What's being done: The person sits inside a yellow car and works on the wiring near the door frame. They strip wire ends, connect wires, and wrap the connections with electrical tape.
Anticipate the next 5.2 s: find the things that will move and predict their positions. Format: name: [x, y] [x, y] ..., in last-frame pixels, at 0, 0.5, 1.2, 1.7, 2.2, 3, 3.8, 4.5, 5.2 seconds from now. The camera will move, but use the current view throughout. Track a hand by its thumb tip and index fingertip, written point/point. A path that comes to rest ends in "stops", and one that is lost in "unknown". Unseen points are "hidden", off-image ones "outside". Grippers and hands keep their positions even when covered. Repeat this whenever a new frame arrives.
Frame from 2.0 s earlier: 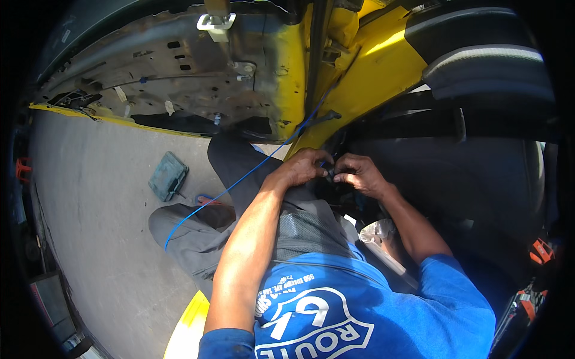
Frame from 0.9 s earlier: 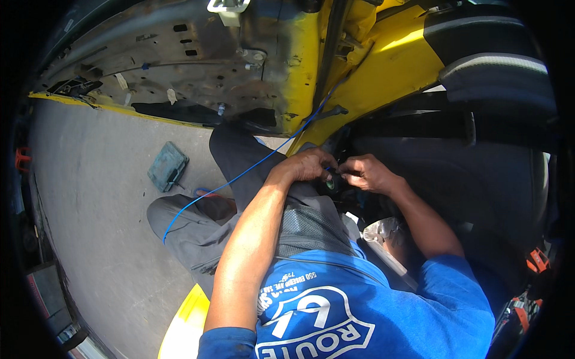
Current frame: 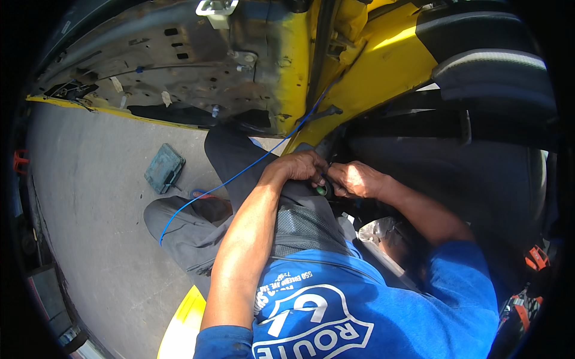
black electrical tape roll: [324, 188] [327, 186] [328, 186] [325, 187] [333, 179] [349, 167] [337, 166] [336, 158] [337, 160]
left hand: [320, 185]/[326, 176] [324, 183]/[328, 172] [324, 182]/[329, 174] [324, 183]/[328, 175] [329, 172]/[330, 167] [314, 153]/[317, 149] [324, 171]/[335, 161] [333, 172]/[332, 152] [333, 175]/[331, 157]
right hand: [336, 188]/[338, 181] [341, 182]/[337, 174] [339, 183]/[341, 176] [339, 185]/[337, 178] [356, 174]/[355, 167] [360, 168]/[357, 160] [360, 165]/[359, 157] [371, 150]/[371, 143] [358, 180]/[354, 158]

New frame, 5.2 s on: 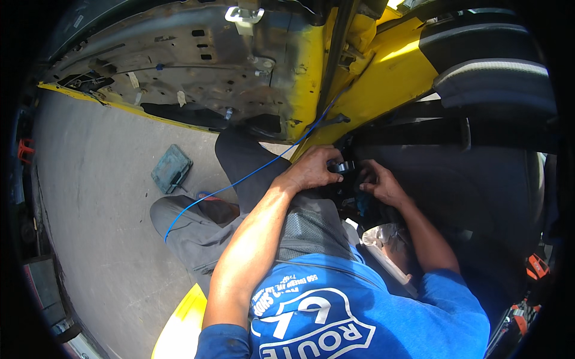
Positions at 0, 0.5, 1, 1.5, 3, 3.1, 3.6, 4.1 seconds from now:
black electrical tape roll: [343, 167] [340, 169] [336, 172] [343, 182] [350, 171] [348, 168] [343, 165] [342, 169]
left hand: [339, 180]/[338, 163] [334, 180]/[337, 165] [330, 180]/[335, 163] [318, 156]/[318, 158] [317, 162]/[317, 160] [320, 161]/[319, 158] [321, 165]/[322, 152] [320, 160]/[322, 159]
right hand: [363, 187]/[360, 166] [358, 178]/[348, 163] [347, 186]/[341, 170] [352, 184]/[347, 180] [356, 180]/[350, 172] [354, 176]/[349, 168] [348, 169]/[342, 160] [347, 175]/[342, 167]

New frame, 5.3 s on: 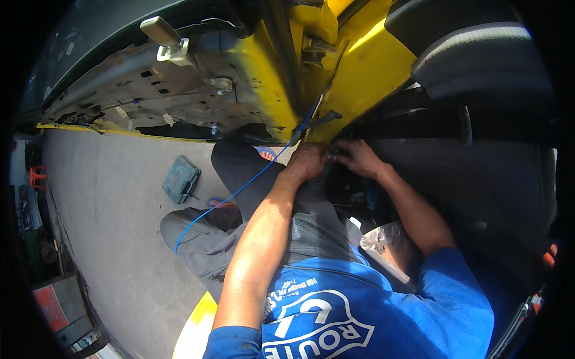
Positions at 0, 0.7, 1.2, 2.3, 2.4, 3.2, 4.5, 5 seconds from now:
black electrical tape roll: [331, 153] [331, 149] [332, 149] [324, 151] [325, 151] [323, 145] [328, 148] [331, 135]
left hand: [328, 157]/[325, 152] [328, 157]/[324, 146] [326, 155]/[324, 150] [315, 167]/[315, 159] [315, 167]/[315, 159] [318, 161]/[317, 160] [325, 160]/[313, 152] [331, 144]/[332, 146]
right hand: [338, 158]/[331, 148] [337, 153]/[332, 147] [337, 154]/[331, 147] [317, 157]/[320, 159] [316, 158]/[320, 159] [330, 152]/[323, 135] [336, 156]/[333, 150] [339, 156]/[334, 149]

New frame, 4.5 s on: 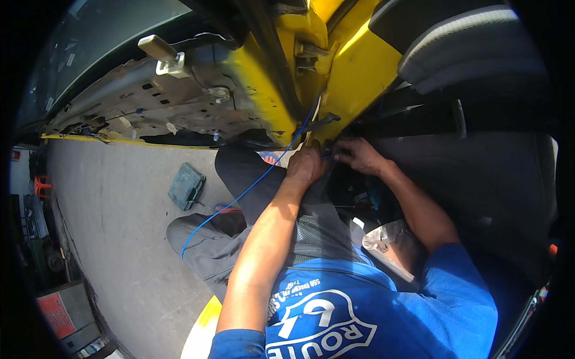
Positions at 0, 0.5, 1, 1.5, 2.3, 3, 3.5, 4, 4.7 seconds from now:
black electrical tape roll: [329, 151] [332, 138] [329, 149] [337, 174] [328, 158] [327, 158] [326, 154] [332, 152] [319, 143]
left hand: [327, 162]/[315, 155] [332, 146]/[333, 148] [329, 136]/[334, 141] [333, 171]/[332, 150] [329, 162]/[322, 147] [329, 167]/[323, 150] [329, 164]/[321, 144] [326, 161]/[325, 155] [313, 161]/[314, 156]
right hand: [338, 158]/[335, 152] [340, 158]/[335, 151] [340, 159]/[337, 154] [343, 153]/[339, 148] [342, 156]/[339, 153] [341, 153]/[338, 149] [340, 153]/[337, 149] [333, 147]/[337, 155] [321, 146]/[318, 132]

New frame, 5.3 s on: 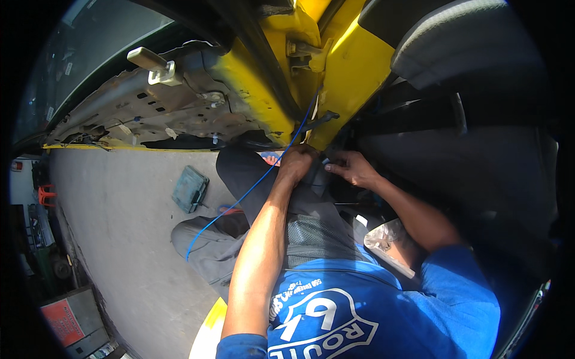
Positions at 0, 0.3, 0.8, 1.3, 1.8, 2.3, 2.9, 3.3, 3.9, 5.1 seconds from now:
black electrical tape roll: [330, 162] [327, 156] [319, 138] [325, 140] [332, 158] [321, 147] [326, 141] [327, 144] [331, 147] [332, 146]
left hand: [314, 153]/[313, 152] [316, 153]/[312, 154] [310, 153]/[309, 150] [311, 152]/[311, 149] [313, 152]/[312, 152] [315, 162]/[315, 161] [318, 156]/[317, 152] [320, 159]/[318, 156] [323, 162]/[320, 159] [324, 151]/[322, 151]
right hand: [327, 168]/[328, 157] [322, 161]/[322, 153] [330, 141]/[322, 146] [329, 150]/[326, 141] [332, 168]/[330, 156] [328, 147]/[319, 139] [334, 138]/[332, 144] [324, 140]/[331, 141] [329, 140]/[336, 141] [329, 139]/[337, 136]

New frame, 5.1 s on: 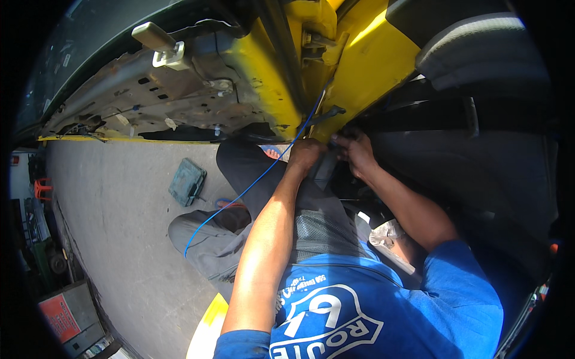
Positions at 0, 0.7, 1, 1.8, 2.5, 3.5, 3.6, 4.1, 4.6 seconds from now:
black electrical tape roll: [335, 141] [336, 140] [335, 138] [338, 151] [340, 158] [330, 154] [331, 154] [331, 160] [334, 161]
right hand: [333, 134]/[340, 131] [336, 132]/[342, 131] [338, 132]/[340, 130] [343, 168]/[336, 148] [345, 151]/[334, 153] [325, 157]/[324, 149] [324, 157]/[322, 151] [331, 166]/[329, 160] [336, 168]/[333, 162]

